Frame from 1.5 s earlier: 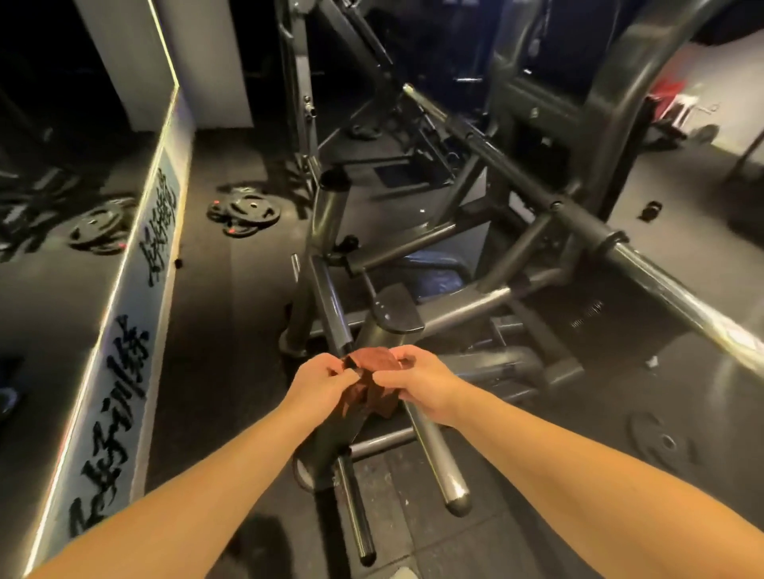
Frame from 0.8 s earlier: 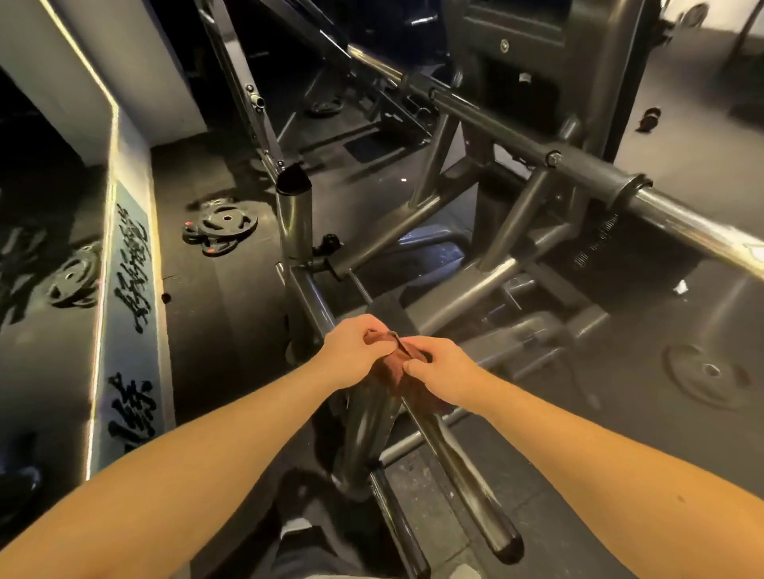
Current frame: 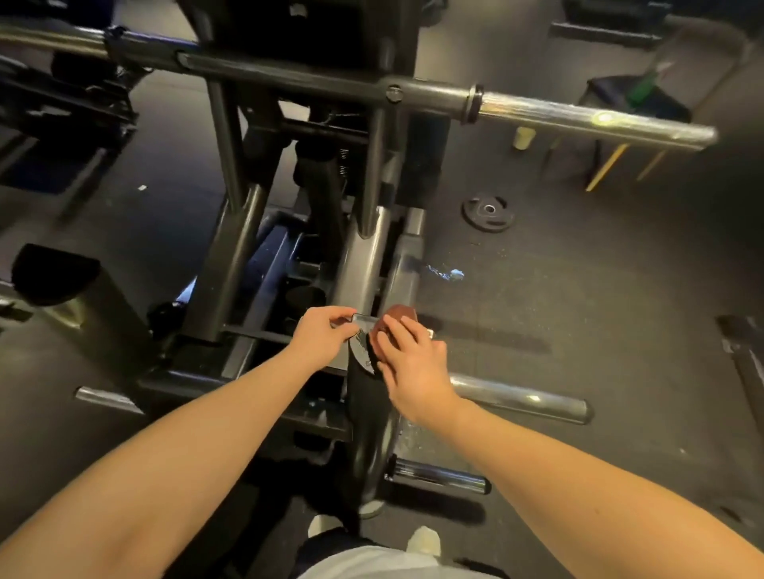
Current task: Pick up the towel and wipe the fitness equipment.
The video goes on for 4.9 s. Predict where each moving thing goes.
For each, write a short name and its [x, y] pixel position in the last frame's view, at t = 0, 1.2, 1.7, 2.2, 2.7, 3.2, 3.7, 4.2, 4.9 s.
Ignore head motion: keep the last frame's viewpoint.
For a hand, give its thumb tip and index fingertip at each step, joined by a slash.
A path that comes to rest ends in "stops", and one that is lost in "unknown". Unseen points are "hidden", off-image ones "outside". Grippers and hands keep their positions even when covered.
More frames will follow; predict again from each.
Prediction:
dark red-brown towel: [394, 320] [410, 348] [421, 330] [402, 346] [407, 340] [420, 332] [423, 336] [350, 442] [319, 459]
left hand: [356, 329]/[356, 314] [357, 321]/[355, 321] [357, 323]/[355, 320] [356, 315]/[358, 317] [359, 316]/[359, 318] [363, 346]/[367, 309] [360, 351]/[367, 312] [321, 437]/[349, 393] [303, 448]/[301, 438]
right hand: [384, 363]/[380, 335] [411, 378]/[407, 343] [426, 356]/[421, 326] [352, 374]/[344, 337] [365, 362]/[359, 332] [414, 357]/[413, 333] [418, 354]/[414, 335] [358, 446]/[356, 417] [377, 464]/[362, 424]

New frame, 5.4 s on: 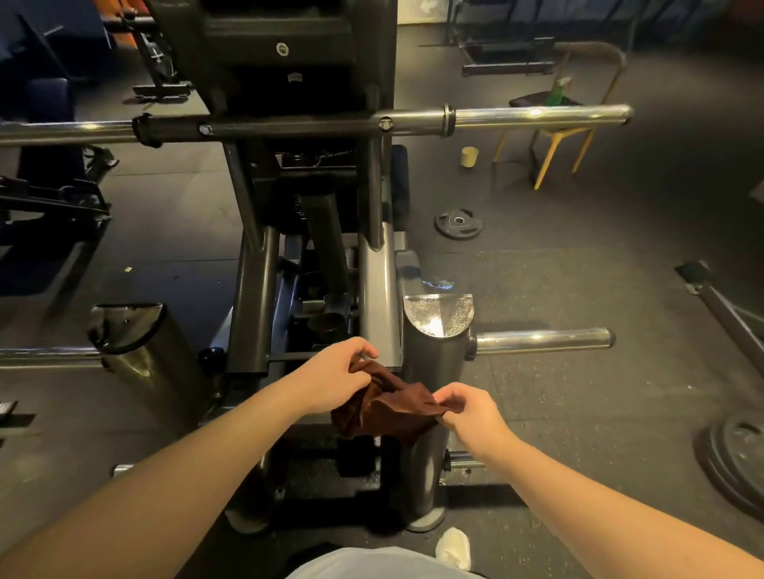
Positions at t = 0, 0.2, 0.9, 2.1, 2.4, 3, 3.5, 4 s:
dark red-brown towel: [389, 406] [380, 403] [361, 411] [404, 450] [423, 448] [449, 340] [453, 358] [447, 384]
left hand: [368, 374]/[380, 354] [371, 370]/[386, 355] [345, 392]/[328, 351] [382, 422]/[377, 427] [405, 406]/[393, 410] [423, 327]/[401, 294] [431, 333]/[417, 300] [434, 357]/[405, 312]
right hand: [446, 421]/[432, 409] [441, 429]/[417, 397] [353, 391]/[349, 404] [427, 459]/[435, 457] [430, 446]/[440, 436] [460, 331]/[459, 324] [443, 368]/[466, 344] [443, 392]/[464, 373]

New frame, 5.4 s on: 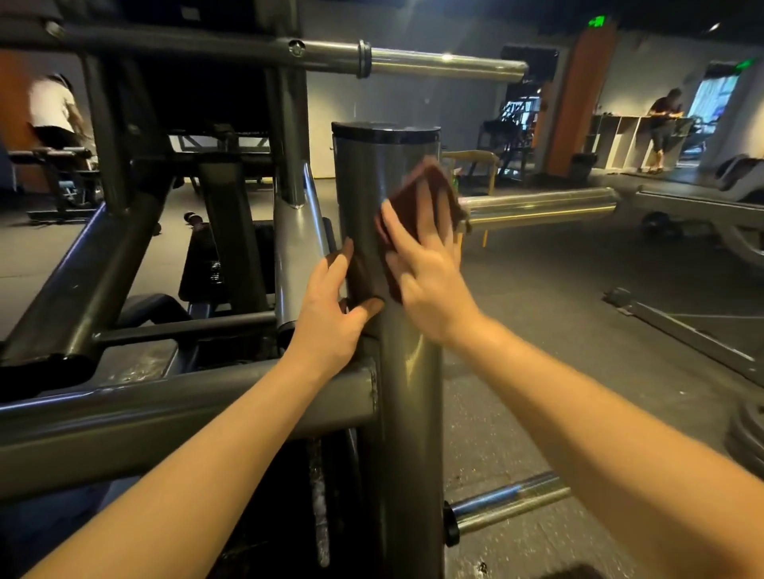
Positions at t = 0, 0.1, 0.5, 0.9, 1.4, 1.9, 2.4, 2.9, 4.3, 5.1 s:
dark red-brown towel: [420, 205] [408, 153] [403, 263] [421, 293] [428, 280] [427, 337] [433, 452] [434, 523] outside [421, 450]
left hand: [375, 300]/[355, 248] [375, 303]/[355, 252] [377, 338]/[363, 292] [387, 363]/[359, 298] [386, 384]/[351, 307] [396, 403]/[356, 336] [391, 500]/[387, 445] [392, 519]/[388, 466] [385, 572]/[364, 502] [417, 430]/[396, 407]
right hand: [395, 253]/[388, 201] [379, 214]/[363, 169] [382, 311]/[360, 272] [390, 337]/[391, 286] [404, 315]/[409, 270] [430, 339]/[448, 299] [433, 454]/[448, 413] [429, 535]/[450, 496] outside [419, 422]/[395, 414]

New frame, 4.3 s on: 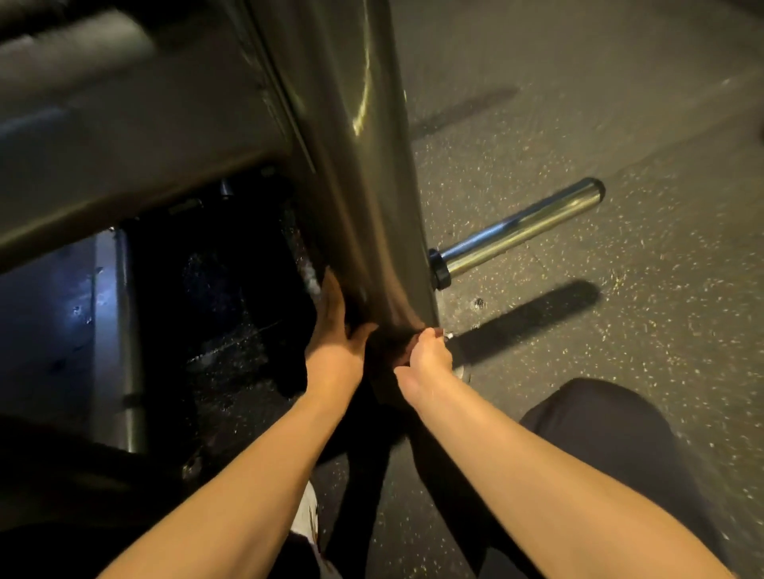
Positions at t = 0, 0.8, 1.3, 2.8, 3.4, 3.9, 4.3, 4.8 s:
dark red-brown towel: [408, 351] [344, 139] hidden outside outside [225, 32] [342, 205] [342, 236]
left hand: [373, 323]/[333, 267] [324, 91]/[284, 71] unknown
right hand: [431, 326]/[426, 326] [324, 73]/[281, 81] unknown

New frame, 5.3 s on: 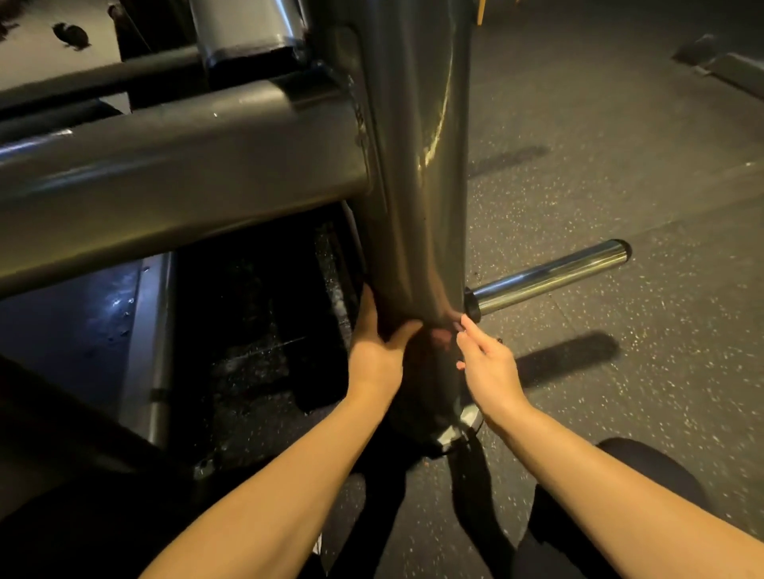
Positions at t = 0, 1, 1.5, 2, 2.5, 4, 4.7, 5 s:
dark red-brown towel: [412, 339] [424, 430] [395, 400] [397, 363] [364, 111] [205, 153] outside [67, 196]
left hand: [417, 323]/[371, 288] [415, 409]/[403, 407] [404, 365]/[393, 357] [386, 347]/[383, 336] [247, 189]/[244, 166] outside outside outside
right hand: [461, 333]/[461, 313] [464, 348]/[459, 334] [409, 396]/[415, 364] [405, 343]/[403, 339] [406, 14]/[385, 27] [233, 185]/[163, 89] outside [102, 214]/[10, 142]

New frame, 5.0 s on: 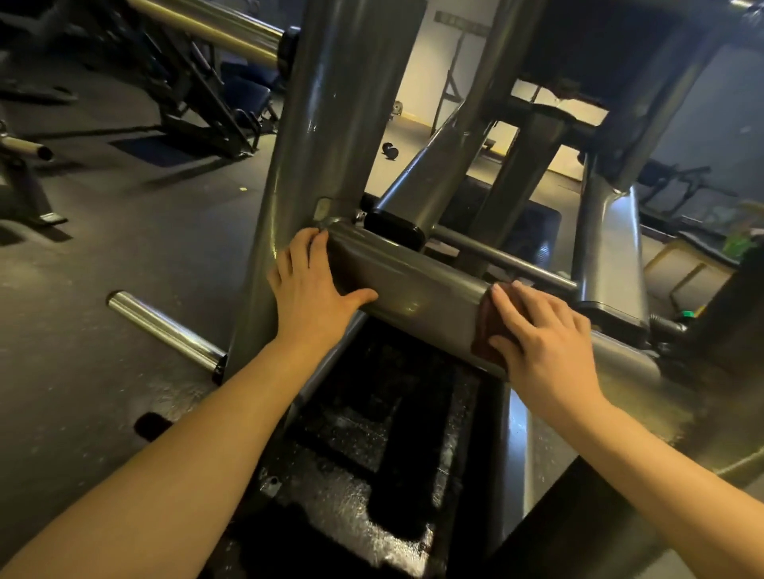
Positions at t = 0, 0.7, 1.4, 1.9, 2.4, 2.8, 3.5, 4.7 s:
dark red-brown towel: [493, 322] [347, 245] [581, 373] [578, 366] [566, 349] [419, 274] [377, 291] [401, 292]
left hand: [373, 289]/[323, 231] [352, 288]/[326, 236] [458, 342]/[447, 283] [447, 333]/[444, 280] [379, 295]/[354, 240] [357, 276]/[336, 235] [361, 250]/[359, 233] [435, 336]/[431, 309]
right hand: [497, 340]/[499, 289] [352, 247]/[359, 214] [530, 388]/[577, 348] [522, 383]/[567, 338] [524, 376]/[543, 321] [384, 322]/[373, 262] [402, 261]/[377, 237] [487, 301]/[476, 261]

